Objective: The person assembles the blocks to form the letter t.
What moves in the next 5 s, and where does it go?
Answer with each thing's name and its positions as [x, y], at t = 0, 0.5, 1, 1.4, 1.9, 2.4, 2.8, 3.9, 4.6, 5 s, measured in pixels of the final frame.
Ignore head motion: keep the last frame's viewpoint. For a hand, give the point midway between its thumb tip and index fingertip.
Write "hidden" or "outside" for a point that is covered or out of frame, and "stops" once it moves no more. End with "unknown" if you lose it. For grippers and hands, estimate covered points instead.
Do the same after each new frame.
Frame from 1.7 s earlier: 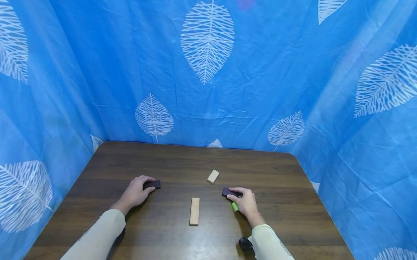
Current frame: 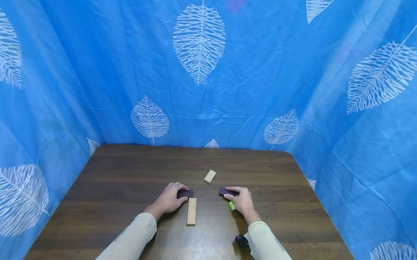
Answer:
dark purple block: [227, 192] [226, 192] [227, 192] [227, 192] [227, 192] [223, 190] [211, 192] [201, 195] stops
left hand: [189, 194] [194, 196] [194, 196] [195, 196] [194, 196] [194, 197] [194, 196] [194, 197] [195, 198] [206, 178]
right hand: [227, 193] [227, 193] [226, 193] [226, 193] [227, 194] [223, 192] [210, 193] [195, 201] stops

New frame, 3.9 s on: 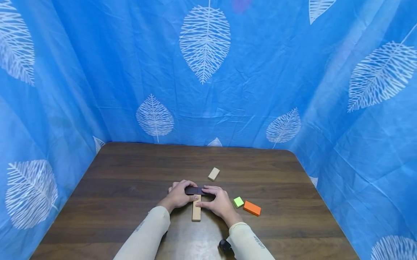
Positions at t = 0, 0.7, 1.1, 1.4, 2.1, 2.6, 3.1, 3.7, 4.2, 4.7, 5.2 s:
short light wooden block: [214, 174] [214, 174] [214, 174] [215, 173] [214, 174] [204, 174] [199, 179] stops
left hand: [198, 193] [200, 194] [211, 176] [215, 173] [216, 173] [206, 173] [199, 178] [200, 180] [198, 183] [198, 187] [198, 187]

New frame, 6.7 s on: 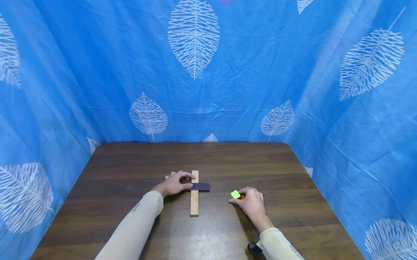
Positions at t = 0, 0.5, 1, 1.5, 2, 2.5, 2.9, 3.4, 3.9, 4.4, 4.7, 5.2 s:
lime green cube: [235, 194] [232, 194] [220, 203] [204, 221] [195, 224] stops
right hand: [235, 199] [232, 196] [219, 207] [204, 225] [195, 230] [194, 230] [194, 228] [195, 228] [197, 225] [211, 209] [226, 201] [244, 197]

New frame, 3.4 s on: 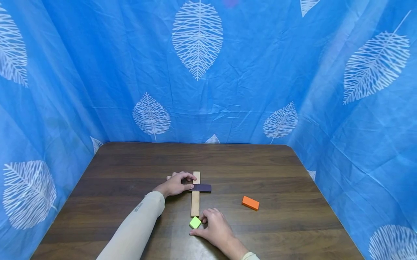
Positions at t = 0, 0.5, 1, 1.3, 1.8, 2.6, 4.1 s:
orange block: [250, 203] [250, 203] [250, 203] [250, 203] [250, 203] [250, 204] [210, 217]
right hand: [196, 229] [197, 226] [212, 210] [227, 203] [245, 199] [249, 203] [209, 221]

